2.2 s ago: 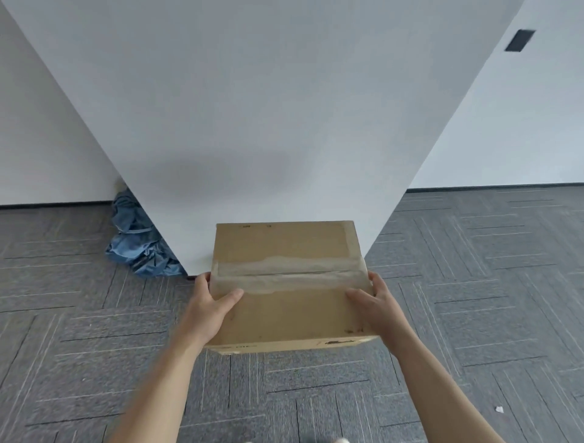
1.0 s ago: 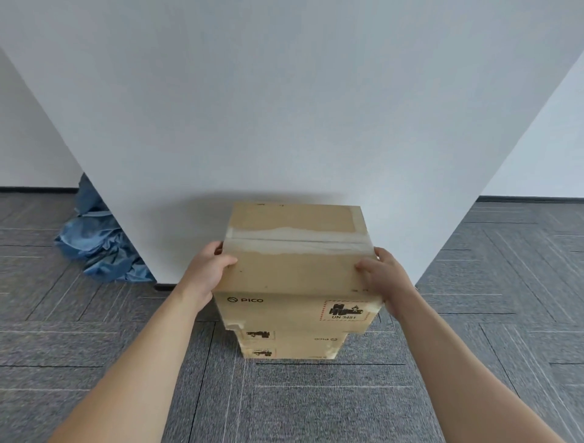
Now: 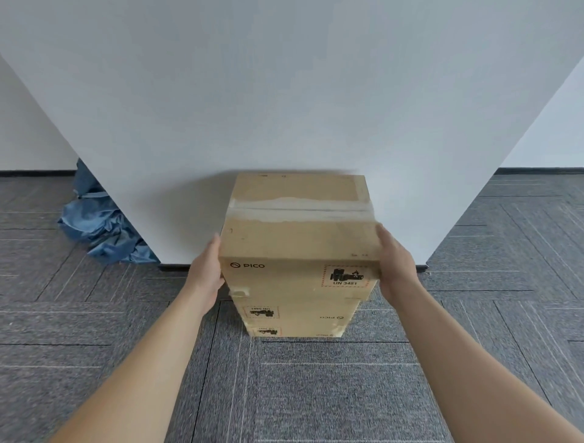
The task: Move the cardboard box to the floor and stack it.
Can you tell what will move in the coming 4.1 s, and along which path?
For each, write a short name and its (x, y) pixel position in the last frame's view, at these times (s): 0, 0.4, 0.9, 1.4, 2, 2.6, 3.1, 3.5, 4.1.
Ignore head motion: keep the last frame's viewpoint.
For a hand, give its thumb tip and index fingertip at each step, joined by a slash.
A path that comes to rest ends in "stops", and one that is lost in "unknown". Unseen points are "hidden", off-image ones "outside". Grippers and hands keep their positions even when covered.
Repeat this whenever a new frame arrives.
left hand: (221, 235)/(235, 237) (226, 271)/(245, 271) (220, 272)/(240, 270) (217, 270)/(237, 268) (220, 272)/(238, 272) (250, 239)/(229, 241) (274, 243)/(261, 228) (287, 206)/(272, 192) unknown
right hand: (374, 228)/(365, 236) (378, 263)/(361, 267) (376, 264)/(359, 269) (375, 262)/(359, 268) (374, 263)/(360, 271) (350, 241)/(366, 238) (322, 243)/(327, 237) (332, 205)/(339, 191) unknown

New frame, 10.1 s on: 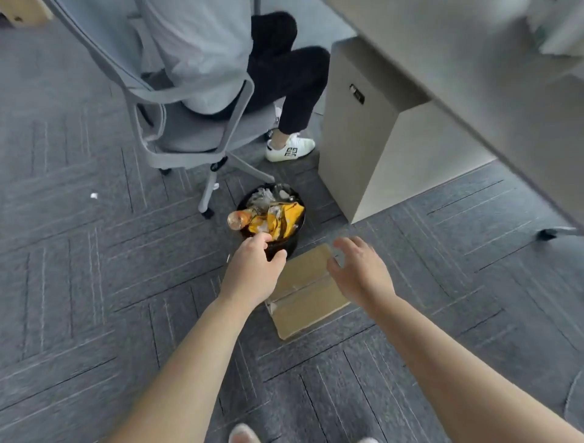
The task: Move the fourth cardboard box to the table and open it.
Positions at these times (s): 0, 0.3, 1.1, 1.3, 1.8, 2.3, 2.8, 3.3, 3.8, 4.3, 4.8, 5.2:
brown cardboard box with loose flaps: (306, 291) (306, 291) (305, 295) (319, 296) (381, 247) hidden hidden outside outside outside outside outside
left hand: (282, 246)/(272, 233) (281, 282)/(271, 274) (289, 296)/(268, 282) (297, 290)/(272, 271) (261, 150)/(174, 101) unknown
right hand: (332, 253)/(334, 245) (314, 277)/(319, 265) (324, 285)/(338, 270) (347, 280)/(365, 269) outside unknown

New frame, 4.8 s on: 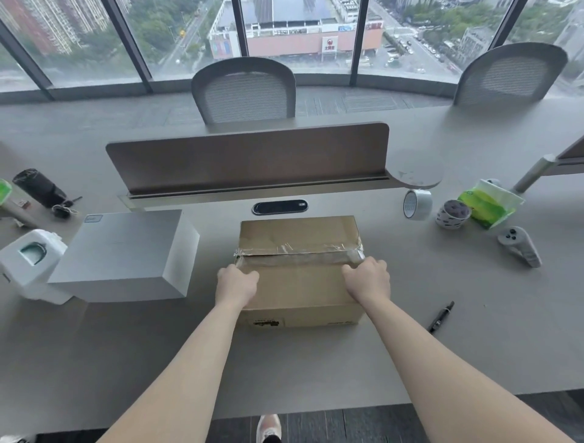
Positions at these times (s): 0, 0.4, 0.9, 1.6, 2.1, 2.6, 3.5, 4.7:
brown cardboard box with loose flaps: (300, 272) (302, 275) (304, 287) (303, 288) (303, 281) (301, 269) (301, 273) (300, 264)
left hand: (251, 275)/(239, 275) (240, 261)/(228, 263) (241, 310)/(240, 321) (246, 290)/(241, 291) (248, 257)/(243, 255) (239, 203)/(235, 203) (268, 220)/(259, 218) (271, 250)/(285, 247)
right hand: (350, 267)/(364, 268) (367, 246)/(373, 262) (366, 288)/(370, 299) (356, 283)/(358, 287) (339, 247)/(348, 246) (343, 208)/(365, 196) (307, 218)/(310, 219) (308, 258)/(310, 261)

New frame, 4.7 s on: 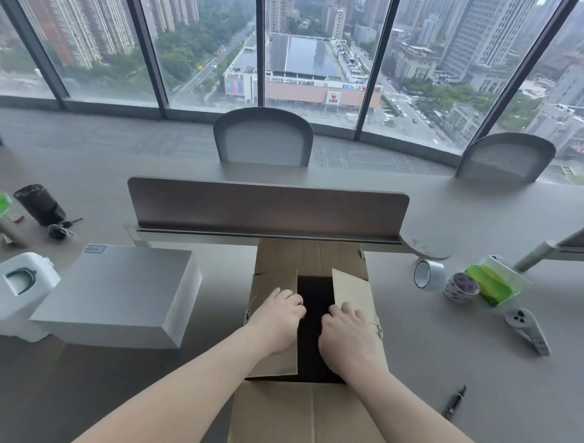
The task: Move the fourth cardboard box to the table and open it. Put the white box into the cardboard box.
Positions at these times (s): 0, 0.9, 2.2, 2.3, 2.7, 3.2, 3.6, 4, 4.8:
brown cardboard box with loose flaps: (313, 329) (312, 327) (326, 331) stops
white box with small label: (120, 295) (120, 295) (120, 295) (120, 295) (120, 295) (120, 295) (124, 290) (122, 289) (110, 231)
left hand: (288, 313)/(302, 310) (259, 316)/(246, 305) (235, 331)/(220, 314) (215, 326)/(200, 310) (110, 296)/(106, 282) (78, 285)/(68, 274) (88, 288)/(72, 273) (87, 288)/(67, 266) (56, 215)/(38, 195)
right hand: (328, 329)/(329, 331) (364, 321)/(373, 319) (268, 322)/(277, 301) (245, 317)/(256, 297) (160, 295)/(179, 278) (138, 289)/(164, 276) (134, 294)/(188, 275) (134, 290)/(173, 284) (126, 224)/(177, 227)

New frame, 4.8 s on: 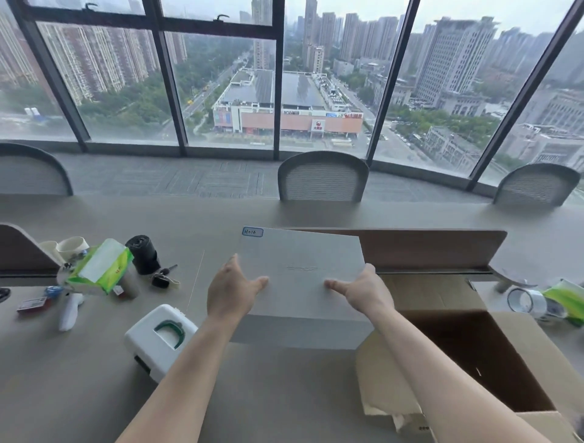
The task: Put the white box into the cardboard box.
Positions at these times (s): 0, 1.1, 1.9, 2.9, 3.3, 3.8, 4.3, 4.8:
white box with small label: (301, 285) (533, 348) (499, 350) (471, 364) stops
left hand: (266, 274)/(236, 256) (512, 344)/(479, 325) (475, 352)/(453, 334) (452, 389)/(421, 357) (465, 402)/(427, 361) (462, 399)/(430, 358) (460, 397)/(428, 357) (456, 397)/(426, 356)
right hand: (325, 279)/(358, 277) (573, 340)/(568, 328) (528, 341)/(544, 334) (506, 368)/(511, 362) (510, 403)/(512, 365) (506, 399)/(512, 359) stops

